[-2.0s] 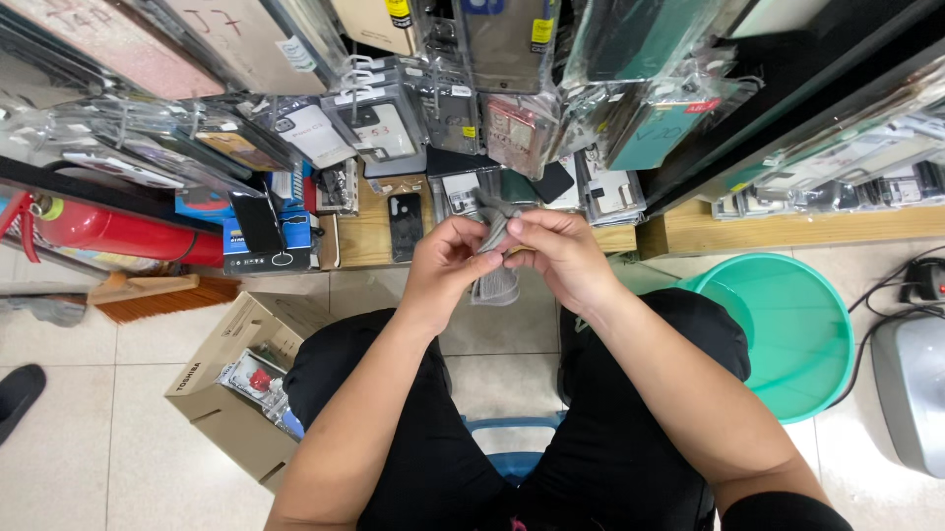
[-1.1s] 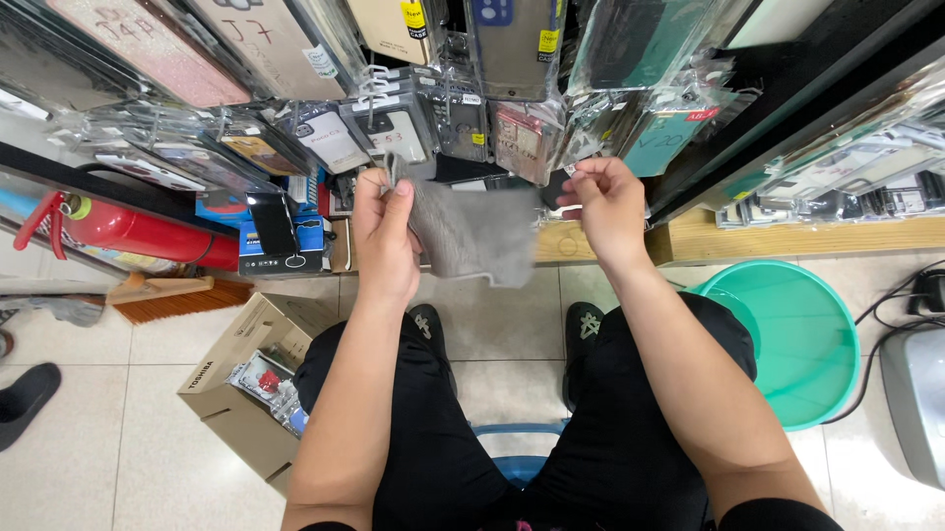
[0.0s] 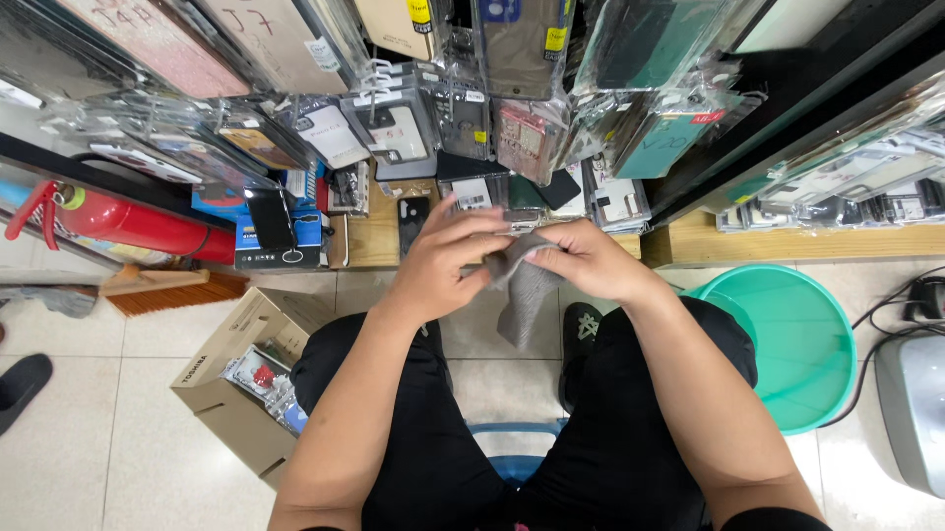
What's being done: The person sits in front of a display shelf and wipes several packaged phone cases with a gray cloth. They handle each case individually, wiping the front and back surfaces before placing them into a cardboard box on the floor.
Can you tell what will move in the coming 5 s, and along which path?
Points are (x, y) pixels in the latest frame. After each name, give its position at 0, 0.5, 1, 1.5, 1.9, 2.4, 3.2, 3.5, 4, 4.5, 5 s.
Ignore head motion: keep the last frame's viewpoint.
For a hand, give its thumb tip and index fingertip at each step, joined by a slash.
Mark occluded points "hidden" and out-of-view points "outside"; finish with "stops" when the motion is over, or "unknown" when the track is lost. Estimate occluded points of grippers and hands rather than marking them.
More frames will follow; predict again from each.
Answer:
gray cloth: (521, 283) (446, 233) (477, 198) (493, 209) (495, 217) (493, 222) (470, 255) (491, 250) (492, 267) (485, 244) (496, 243)
left hand: (507, 265)/(511, 245) (356, 193)/(359, 197) (348, 186)/(339, 178) (361, 183)/(355, 178) (396, 185)/(387, 188) (497, 232)/(487, 223) (446, 232)/(447, 219) (443, 253)/(449, 225) (490, 239)/(478, 251) (423, 210)/(435, 226) (464, 216)/(454, 212)
right hand: (522, 243)/(524, 270) (543, 261)/(540, 258) (587, 184)/(592, 190) (609, 163)/(614, 165) (587, 158)/(595, 172) (504, 229)/(496, 228) (511, 250)/(516, 248) (536, 244)/(540, 220) (519, 281)/(508, 255) (519, 233)/(494, 227) (526, 217)/(524, 226)

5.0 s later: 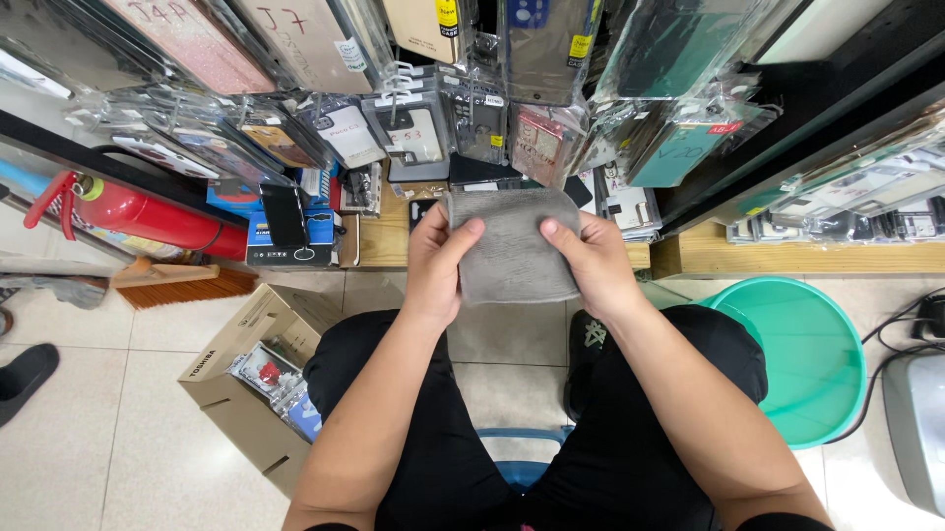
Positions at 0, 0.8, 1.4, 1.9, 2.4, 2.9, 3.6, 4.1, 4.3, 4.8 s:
gray cloth: (512, 246) (550, 284) (552, 245) (556, 234) (549, 240) (560, 222) (503, 308) (510, 250) (491, 283) (496, 267)
black phone case in clear plastic sleeve: (419, 215) (419, 215) (419, 215) (418, 217) (381, 230) (548, 311) (410, 210) (504, 307) (484, 218) (490, 225)
left hand: (482, 218)/(472, 214) (491, 233)/(487, 260) (388, 191)/(383, 192) (438, 252)/(418, 251) (365, 268)/(351, 233) (542, 297)/(539, 234) (385, 208)/(397, 178) (476, 263)/(524, 244) (438, 244)/(499, 230) (457, 244)/(506, 228)
right hand: (543, 222)/(540, 231) (652, 242)/(533, 200) (580, 218)/(557, 210) (591, 213)/(576, 215) (565, 219)/(553, 211) (542, 288)/(537, 201) (540, 300)/(543, 305) (490, 318)/(487, 226) (461, 349)/(446, 277) (475, 316)/(461, 254)

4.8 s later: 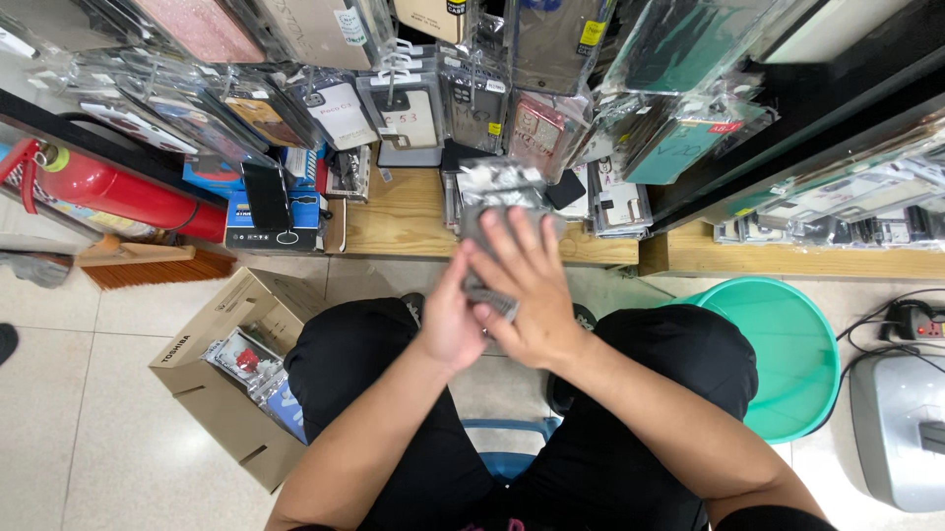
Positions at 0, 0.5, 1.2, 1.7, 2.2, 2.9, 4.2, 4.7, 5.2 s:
gray cloth: (499, 258) (474, 315) (478, 271) (501, 217) (464, 289) (542, 273) (535, 279) (528, 275) (584, 229)
black phone case in clear plastic sleeve: (499, 214) (434, 198) (475, 201) (491, 249) (430, 198) (456, 250) (445, 238) (416, 231) (471, 238)
left hand: (457, 233)/(508, 218) (409, 211)/(407, 180) (402, 211)/(482, 203) (453, 231)/(504, 209) (382, 197)/(423, 176) (508, 260)/(501, 259) (495, 259)/(473, 229) (472, 245)/(444, 217) (498, 265)/(483, 228)
right hand: (475, 308)/(463, 243) (501, 340)/(453, 289) (451, 338)/(430, 278) (470, 274)/(469, 206) (459, 348)/(427, 300) (559, 244)/(533, 235) (537, 248)/(528, 244) (548, 248)/(536, 244) (597, 220)/(594, 193)

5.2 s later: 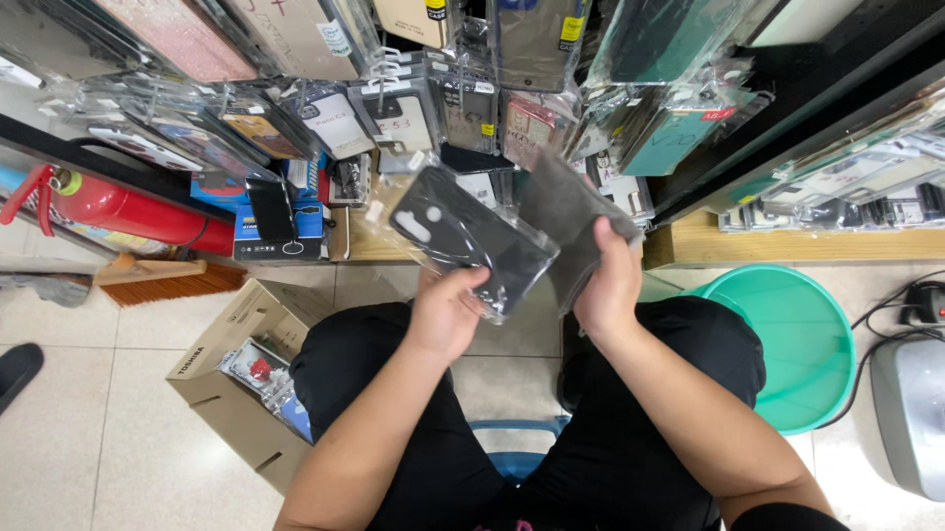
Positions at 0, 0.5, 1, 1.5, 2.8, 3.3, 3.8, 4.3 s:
gray cloth: (573, 224) (521, 256) (568, 221) (537, 251) (504, 234) (506, 243) (479, 299) (520, 219)
black phone case in clear plastic sleeve: (465, 239) (463, 247) (497, 257) (488, 261) (474, 264) (490, 214) (432, 193) (510, 284)
left hand: (492, 264)/(476, 228) (491, 279)/(489, 239) (512, 302)/(517, 264) (514, 302)/(515, 257) (468, 245)/(514, 222) (467, 251)/(497, 209) (425, 231)/(402, 178) (519, 290)/(517, 226)
right hand: (584, 215)/(582, 187) (516, 288)/(507, 235) (592, 220)/(575, 179) (542, 273)/(538, 211) (480, 306)/(477, 231) (481, 306)/(468, 236) (522, 321)/(452, 282) (525, 276)/(493, 196)

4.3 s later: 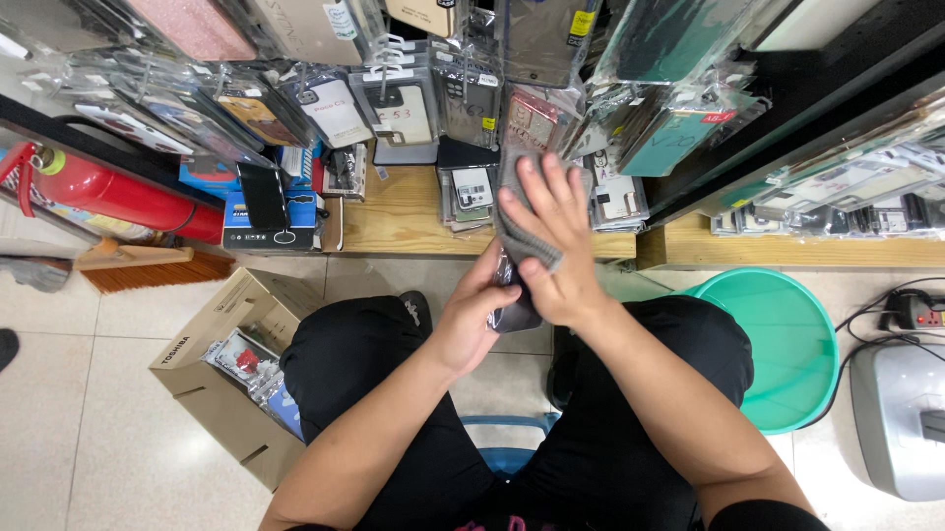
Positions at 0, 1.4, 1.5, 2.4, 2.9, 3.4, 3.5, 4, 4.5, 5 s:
gray cloth: (526, 214) (545, 247) (553, 259) (534, 258) (463, 333) (520, 243) (525, 239) (463, 323) (478, 325) (466, 319)
black phone case in clear plastic sleeve: (511, 280) (519, 269) (506, 268) (502, 270) (418, 216) (489, 269) (497, 277) (417, 214) (372, 218) (417, 223)
left hand: (520, 286)/(519, 222) (522, 290)/(515, 213) (517, 282)/(506, 203) (496, 263)/(481, 209) (415, 221)/(380, 182) (502, 272)/(477, 215) (510, 276)/(488, 219) (412, 223)/(381, 183) (356, 206)/(334, 179) (419, 233)/(384, 190)
right hand: (530, 272)/(499, 190) (574, 263)/(536, 198) (592, 258)/(537, 197) (562, 263)/(519, 201) (476, 356)/(448, 310) (542, 268)/(512, 211) (551, 258)/(521, 197) (488, 350)/(441, 308) (526, 309)/(512, 296) (487, 349)/(450, 296)

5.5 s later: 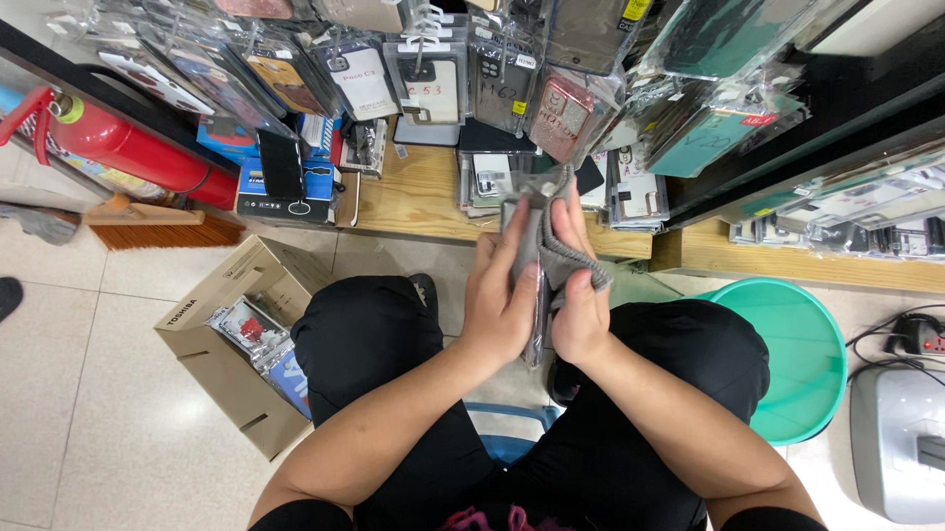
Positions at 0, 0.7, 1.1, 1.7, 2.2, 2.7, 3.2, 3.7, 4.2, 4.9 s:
gray cloth: (555, 248) (585, 222) (548, 219) (477, 287) (550, 267) (570, 251) (522, 293) (566, 224) (592, 237) (546, 222)
black phone case in clear plastic sleeve: (533, 277) (512, 248) (515, 274) (430, 192) (462, 196) (477, 229) (464, 207) (500, 227) (534, 252) (517, 275)
left hand: (530, 265)/(521, 205) (507, 262)/(504, 207) (484, 229)/(533, 219) (374, 166)/(421, 135) (476, 239)/(464, 226) (516, 254)/(509, 241) (497, 227)/(475, 196) (534, 260)/(532, 236) (539, 288)/(537, 293) (537, 269)/(549, 217)
right hand: (590, 272)/(557, 204) (616, 235)/(574, 181) (504, 281)/(511, 198) (458, 360)/(432, 305) (595, 216)/(551, 218) (624, 193)/(560, 185) (548, 228)/(506, 236) (568, 253)/(547, 197) (616, 244)/(583, 182) (549, 277)/(532, 202)

